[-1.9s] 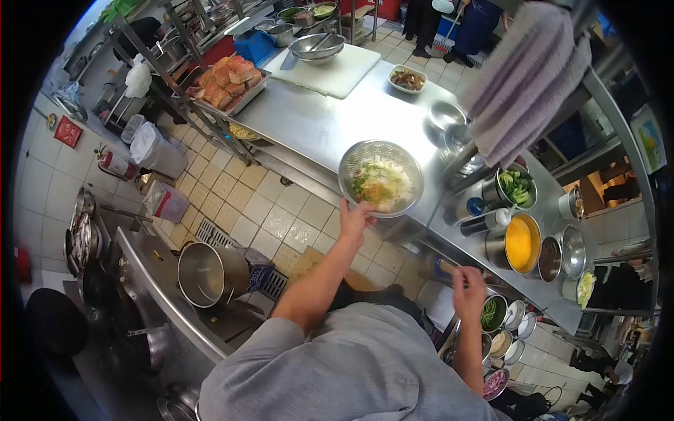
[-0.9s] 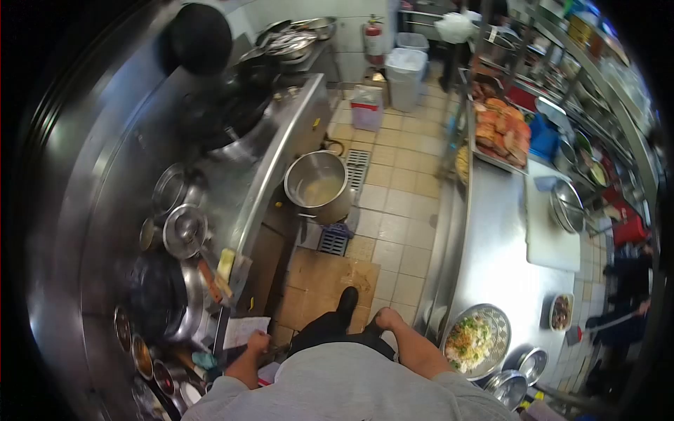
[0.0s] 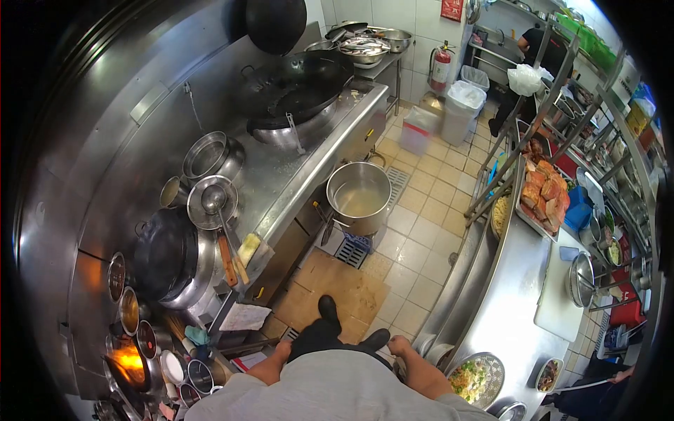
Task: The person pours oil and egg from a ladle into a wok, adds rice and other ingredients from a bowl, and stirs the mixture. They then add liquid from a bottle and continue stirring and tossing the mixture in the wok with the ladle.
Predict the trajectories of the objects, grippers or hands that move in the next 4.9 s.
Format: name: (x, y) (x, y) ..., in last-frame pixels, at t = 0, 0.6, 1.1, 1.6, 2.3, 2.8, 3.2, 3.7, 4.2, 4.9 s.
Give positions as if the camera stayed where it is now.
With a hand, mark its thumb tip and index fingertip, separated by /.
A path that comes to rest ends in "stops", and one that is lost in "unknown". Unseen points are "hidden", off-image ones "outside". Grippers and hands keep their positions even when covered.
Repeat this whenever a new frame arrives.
long steel ladle with wooden grip: (226, 232) (226, 232) (226, 232) (226, 232) (225, 231) (229, 226) (224, 223) (210, 203) (174, 198) (141, 296)
left hand: (294, 343)/(295, 342) (291, 302)/(290, 303) (271, 318)/(271, 323) (182, 287)/(173, 284) (262, 301)/(259, 294) (268, 307)/(267, 298) (276, 305)/(277, 300) (274, 298)/(273, 291) (273, 294)/(270, 287) (265, 309)/(263, 300)
right hand: (388, 342)/(389, 343) (385, 326)/(387, 326) (339, 270)/(341, 274) (359, 277)/(356, 273) (223, 269)/(226, 272) (227, 267)/(231, 268) (224, 253)/(225, 254) (207, 247)/(207, 243) (186, 222)/(180, 218) (143, 303)/(141, 300)

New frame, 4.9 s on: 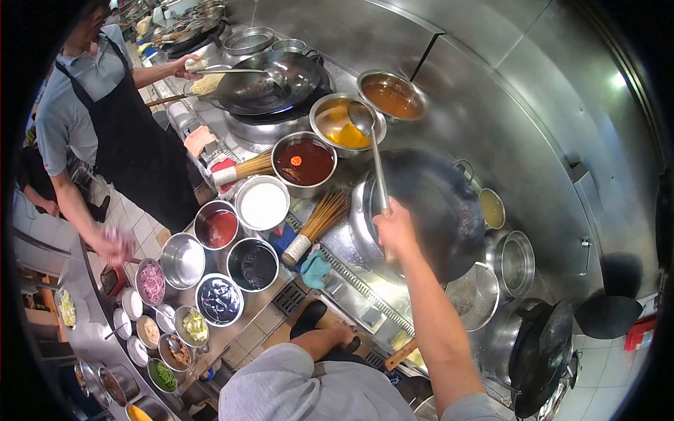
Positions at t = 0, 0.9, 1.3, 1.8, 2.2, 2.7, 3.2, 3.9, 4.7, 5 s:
long steel ladle with wooden grip: (377, 168) (420, 231) (439, 286) (427, 269) (442, 253) (443, 283) (445, 289) (427, 260) (352, 174) (362, 187)
left hand: (342, 348)/(351, 339) (348, 349)/(365, 336) (348, 346)/(364, 334) (347, 344)/(363, 331) (350, 343)/(362, 333) (347, 350)/(363, 334) (355, 349)/(358, 335) (277, 389)/(270, 385) (239, 374)/(237, 367) (237, 372)/(236, 365)
right hand: (378, 217)/(380, 205) (437, 295)/(427, 273) (447, 343)/(443, 324) (430, 318)/(428, 301) (435, 296)/(437, 281) (439, 331)/(440, 315) (449, 341)/(446, 325) (441, 315)/(438, 300) (322, 233)/(341, 217) (326, 231)/(330, 226)

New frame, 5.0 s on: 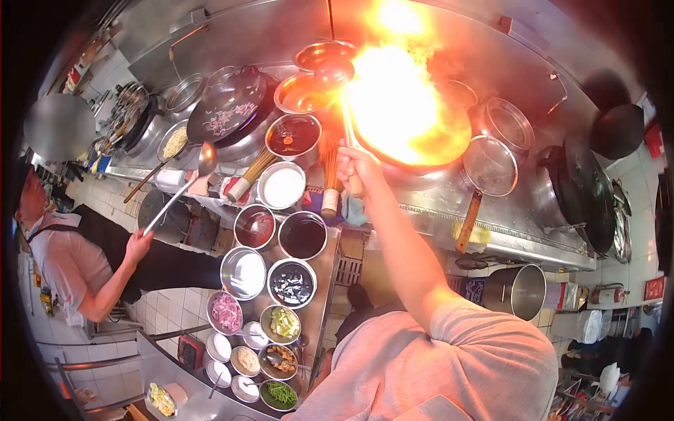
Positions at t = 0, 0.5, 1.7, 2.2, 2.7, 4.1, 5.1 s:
perforated steel bowl: hidden hidden outside outside outside (376, 296) (410, 292)
long steel ladle with wooden grip: (348, 121) (442, 161) (377, 359) outside outside (491, 279) (481, 157)
left hand: (342, 352)/(338, 348) (346, 348)/(342, 343) (405, 396)/(403, 390) outside outside (396, 327)/(383, 321) (432, 325)/(417, 317)
right hand: (341, 149)/(341, 146) (456, 211)/(446, 195) (492, 342)/(456, 352) outside outside (549, 295)/(522, 292) (493, 183)/(486, 175)

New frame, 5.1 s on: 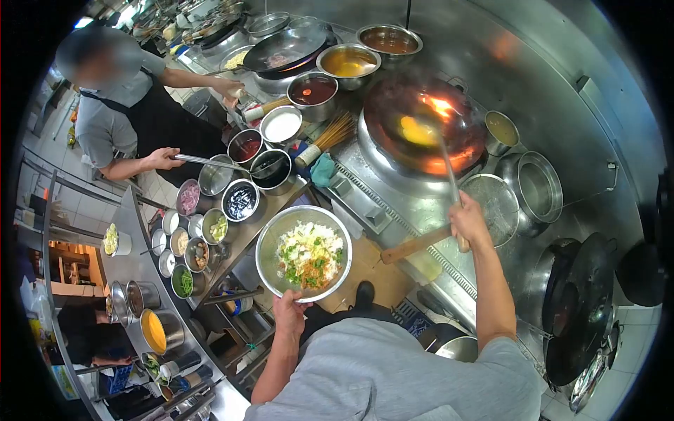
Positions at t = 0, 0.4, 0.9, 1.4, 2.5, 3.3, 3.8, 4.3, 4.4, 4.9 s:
perforated steel bowl: (303, 254) (298, 255) (306, 243) (320, 195) (346, 115) (440, 110) (430, 90) (380, 87) (346, 105) (234, 409)
long steel ladle with wooden grip: (450, 174) (443, 172) (450, 162) (443, 156) (433, 176) (474, 183) (473, 179) (475, 165) (476, 166) (438, 158)
left hand: (296, 292)/(293, 278) (291, 296)/(287, 281) (297, 286)/(292, 270) (300, 224)/(300, 209) (330, 140)/(325, 127) (415, 117)/(436, 95) (408, 104)/(421, 79) (367, 113)/(352, 88) (338, 144)/(330, 128) (252, 408)/(255, 403)
right hand: (450, 207)/(449, 197) (445, 207)/(442, 199) (448, 188)/(446, 178) (443, 191)/(451, 173) (433, 227)/(444, 207) (461, 237)/(473, 220) (461, 233)/(476, 214) (465, 227)/(478, 208) (473, 218)/(475, 205) (441, 185)/(442, 180)

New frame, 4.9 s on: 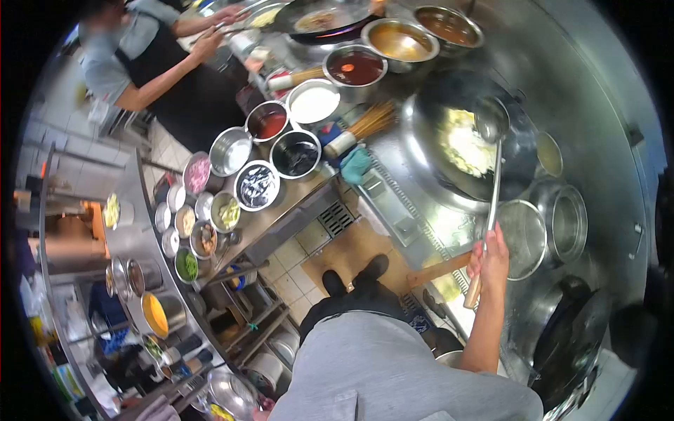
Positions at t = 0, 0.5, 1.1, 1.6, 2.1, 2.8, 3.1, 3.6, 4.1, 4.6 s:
perforated steel bowl: (234, 394) (244, 417) hidden hidden hidden hidden hidden hidden hidden hidden
long steel ladle with wooden grip: (495, 195) (478, 194) (516, 198) (490, 207) (474, 188) (477, 206) (481, 182) (495, 170) (479, 159) (478, 179)
black wok with loop handles: (474, 137) (474, 137) (474, 137) (476, 136) (470, 143) (463, 154) (471, 145) (475, 135) stops
left hand: (252, 395)/(255, 390) (246, 373)/(249, 371) (312, 252)/(309, 247) (452, 184)/(443, 178) (429, 199)/(423, 195) (407, 220)/(400, 216) (429, 204)/(422, 201) (449, 184)/(446, 180) (385, 261)/(394, 254) (405, 250)/(412, 241)
right hand: (490, 230)/(491, 218) (490, 227)/(485, 216) (514, 233)/(518, 218) (474, 247)/(488, 235) (456, 236)/(476, 217) (452, 270)/(475, 250) (458, 233)/(477, 220) (481, 203)/(486, 195) (473, 183)/(482, 179) (473, 219)/(475, 209)

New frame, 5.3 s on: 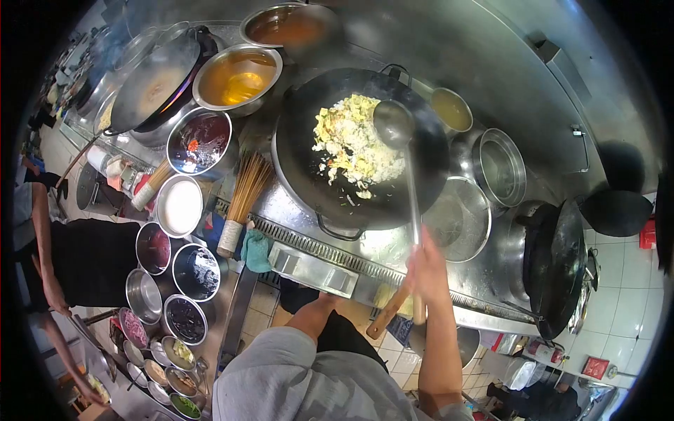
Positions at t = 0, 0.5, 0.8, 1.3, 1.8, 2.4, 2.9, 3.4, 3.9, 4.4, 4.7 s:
long steel ladle with wooden grip: (413, 200) (410, 228) (392, 202) (395, 172) (410, 178) (405, 192) (376, 197) (381, 179) (405, 246) (396, 241) (395, 288)
black wok with loop handles: (362, 149) (362, 149) (362, 149) (362, 149) (362, 149) (362, 149) (362, 149) (362, 149) (363, 146) (362, 154) (361, 168)
left hand: (349, 284)/(351, 272) (348, 284)/(349, 272) (349, 284)/(350, 272) (349, 284)/(349, 272) (348, 283)/(348, 272) (348, 282)/(348, 272) (347, 285)/(347, 275) (342, 268)/(339, 248) (363, 242)/(348, 242) (353, 269)/(339, 269) (358, 298)/(340, 300)
right hand: (416, 248)/(421, 227) (422, 290)/(421, 267) (402, 267)/(406, 240) (400, 220)/(406, 198) (413, 222)/(417, 205) (413, 247)/(417, 225) (395, 248)/(394, 230) (408, 247)/(407, 216) (403, 307)/(418, 279) (396, 304)/(412, 272) (407, 358)/(422, 326)

